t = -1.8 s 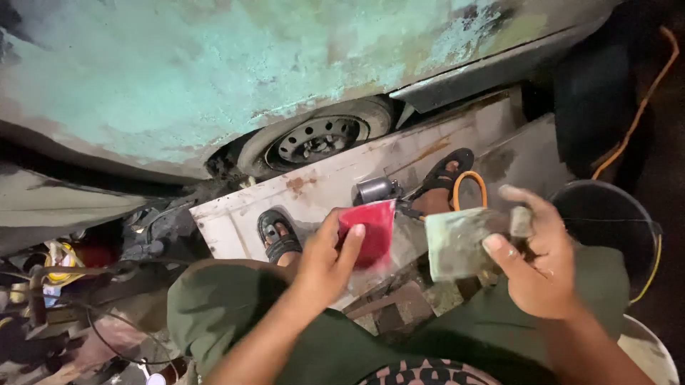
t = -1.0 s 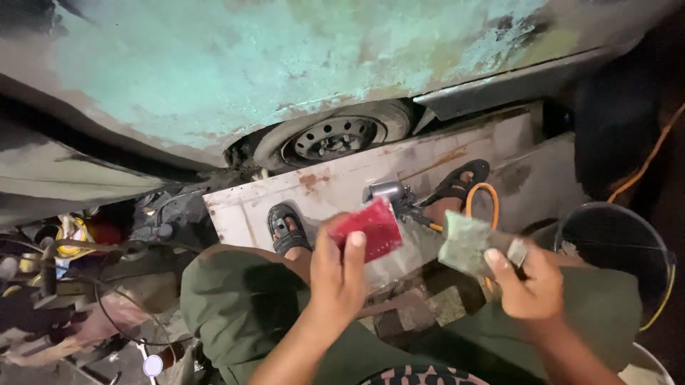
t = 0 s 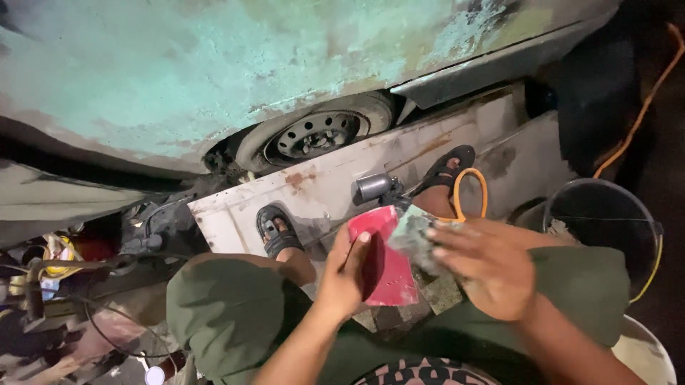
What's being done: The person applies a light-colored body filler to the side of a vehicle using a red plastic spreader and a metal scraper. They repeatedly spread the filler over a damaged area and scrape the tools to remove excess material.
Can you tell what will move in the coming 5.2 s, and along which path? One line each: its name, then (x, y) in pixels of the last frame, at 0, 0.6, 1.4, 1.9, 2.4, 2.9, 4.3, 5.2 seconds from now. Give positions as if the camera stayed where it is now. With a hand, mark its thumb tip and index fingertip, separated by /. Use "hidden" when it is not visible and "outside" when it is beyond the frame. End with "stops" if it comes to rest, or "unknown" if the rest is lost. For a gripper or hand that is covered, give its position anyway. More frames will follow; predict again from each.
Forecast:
red plastic spreader: (382, 257) (349, 251) (368, 248) (243, 157) (149, 104) (179, 137) (172, 185) (176, 182)
metal scraper: (425, 241) (441, 231) (398, 229) (432, 212) (417, 237) (375, 229) (205, 140) (220, 141)
left hand: (364, 232)/(377, 221) (350, 238)/(358, 215) (345, 219)/(359, 209) (215, 166)/(223, 161) (126, 113)/(137, 99) (172, 147)/(165, 144) (163, 200)/(164, 199) (170, 193)/(168, 193)
right hand: (451, 266)/(441, 258) (459, 233)/(459, 224) (416, 259)/(407, 242) (441, 226)/(442, 226) (426, 247)/(424, 238) (385, 227)/(392, 240) (218, 132)/(226, 134) (217, 139)/(231, 136)

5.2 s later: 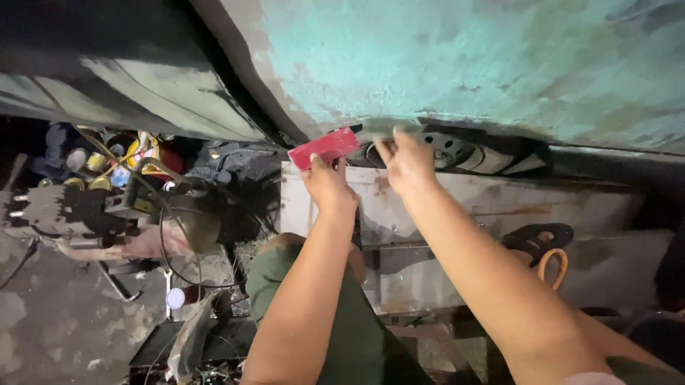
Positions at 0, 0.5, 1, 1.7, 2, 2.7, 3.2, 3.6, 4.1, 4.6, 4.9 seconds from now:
red plastic spreader: (323, 149) (355, 144) (378, 76) (343, 172) (373, 146) (371, 106) (412, 165) (489, 232) (511, 221) (530, 263) (511, 259)
metal scraper: (390, 132) (474, 164) (502, 256) (424, 94) (495, 144) (456, 168) (635, 74) (542, 196) (554, 295) (556, 280) (605, 285)
left hand: (317, 157)/(309, 155) (344, 149)/(344, 144) (361, 83)/(363, 81) (332, 180)/(331, 181) (363, 144)/(362, 148) (355, 116)/(362, 120) (392, 167)/(398, 167) (476, 220)/(476, 222) (505, 232)/(490, 220) (532, 277)/(530, 256) (504, 272)/(503, 268)
right hand: (394, 130)/(397, 130) (491, 185)/(495, 199) (513, 268)/(513, 274) (437, 91)/(433, 95) (508, 150)/(516, 160) (458, 177)/(453, 173) (643, 102)/(656, 99) (580, 231)/(552, 213) (559, 306)/(564, 288) (565, 278)/(565, 274) (608, 286)/(612, 282)

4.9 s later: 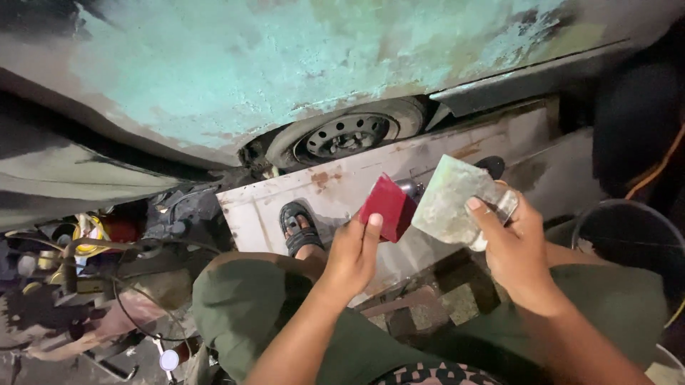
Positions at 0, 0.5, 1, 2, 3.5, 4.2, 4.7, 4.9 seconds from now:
red plastic spreader: (386, 209) (403, 236) (379, 202) (382, 209) (387, 229) stops
metal scraper: (460, 203) (451, 221) (480, 233) (443, 256) (453, 251) (452, 250) (439, 269) (441, 265)
left hand: (378, 222)/(387, 219) (411, 243)/(400, 244) (372, 224)/(397, 209) (390, 233)/(395, 231) (390, 239)/(400, 232) (381, 243)/(392, 232) stops
right hand: (460, 203)/(467, 198) (455, 210)/(457, 208) (491, 226)/(504, 195) (456, 257)/(445, 225) (454, 245)/(447, 215) (460, 251)/(456, 224) (448, 269)/(438, 245) (457, 263)/(443, 239)

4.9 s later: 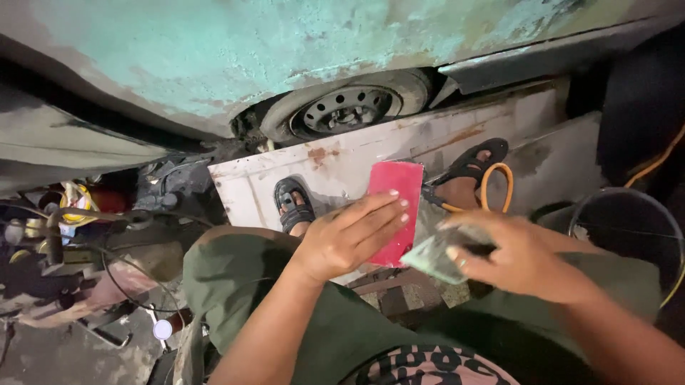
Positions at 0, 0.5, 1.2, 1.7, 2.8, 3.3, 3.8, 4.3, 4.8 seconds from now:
red plastic spreader: (394, 213) (390, 210) (386, 209) (382, 207) (399, 221) (406, 235) (415, 250) (408, 240) (401, 234)
metal scraper: (444, 251) (450, 246) (450, 244) (454, 238) (442, 258) (449, 256) (450, 260) (432, 276) (436, 276)
left hand: (385, 230)/(401, 218) (383, 222)/(399, 213) (383, 225)/(397, 211) (383, 218)/(393, 209) (383, 233)/(392, 218) (390, 242)/(394, 235) (387, 242)/(421, 259) (385, 234)/(414, 246) (390, 230)/(406, 233)
right hand: (462, 249)/(448, 224) (457, 251)/(450, 224) (458, 249)/(454, 222) (463, 239)/(462, 211) (450, 252)/(444, 223) (458, 252)/(451, 225) (456, 265)/(459, 232) (440, 278)/(437, 245) (450, 272)/(446, 243)

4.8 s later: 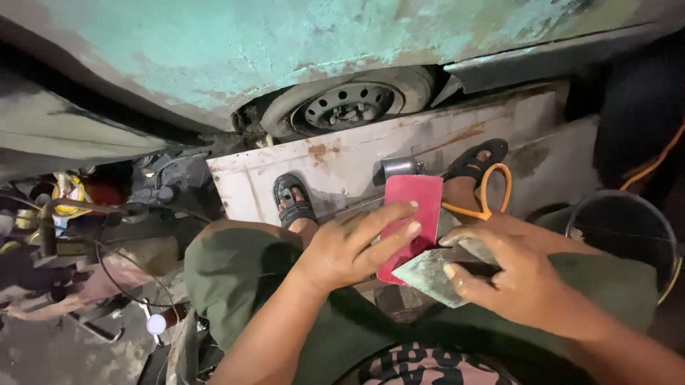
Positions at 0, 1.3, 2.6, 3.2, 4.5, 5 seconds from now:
red plastic spreader: (410, 228) (384, 203) (417, 250) (415, 247) (426, 218) (435, 212)
metal scraper: (441, 272) (465, 260) (462, 230) (468, 227) (458, 236) (453, 238)
left hand: (397, 224)/(416, 226) (376, 206)/(387, 202) (425, 241)/(415, 215) (417, 240)/(413, 214) (427, 237)/(424, 215) (415, 217)/(427, 209)
right hand: (455, 268)/(452, 239) (469, 257)/(481, 235) (474, 223)/(487, 198) (476, 223)/(490, 202) (468, 231)/(480, 215) (452, 230)/(462, 211)

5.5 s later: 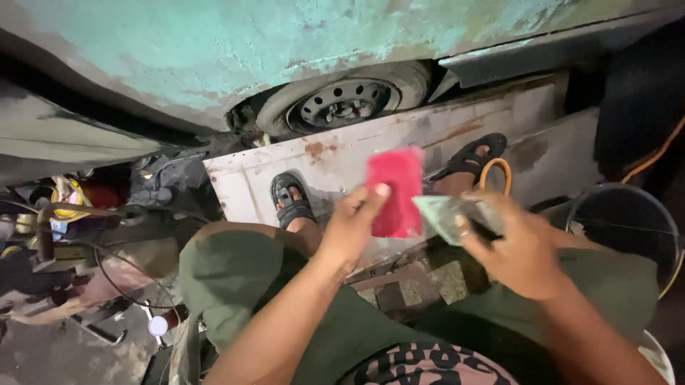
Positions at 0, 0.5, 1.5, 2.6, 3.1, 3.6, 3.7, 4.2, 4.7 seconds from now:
red plastic spreader: (394, 194) (388, 193) (392, 196) (389, 196) (399, 201) (404, 216) (417, 224) (393, 197) (399, 228)
metal scraper: (455, 218) (484, 218) (456, 228) (454, 222) (457, 226) (500, 205) (458, 208) (473, 214) (514, 189)
left hand: (388, 191)/(396, 196) (374, 195)/(373, 181) (382, 203)/(379, 182) (381, 196)/(384, 196) (393, 203)/(395, 191) (393, 203)/(392, 189) (410, 207)/(408, 189) (398, 209)/(394, 189) (377, 239)/(386, 218)
right hand: (459, 226)/(465, 200) (490, 216)/(506, 193) (463, 224)/(477, 208) (455, 219)/(472, 201) (460, 220)/(482, 203) (512, 211)/(523, 201) (478, 218)/(475, 213) (488, 214)/(494, 198) (510, 222)/(538, 174)

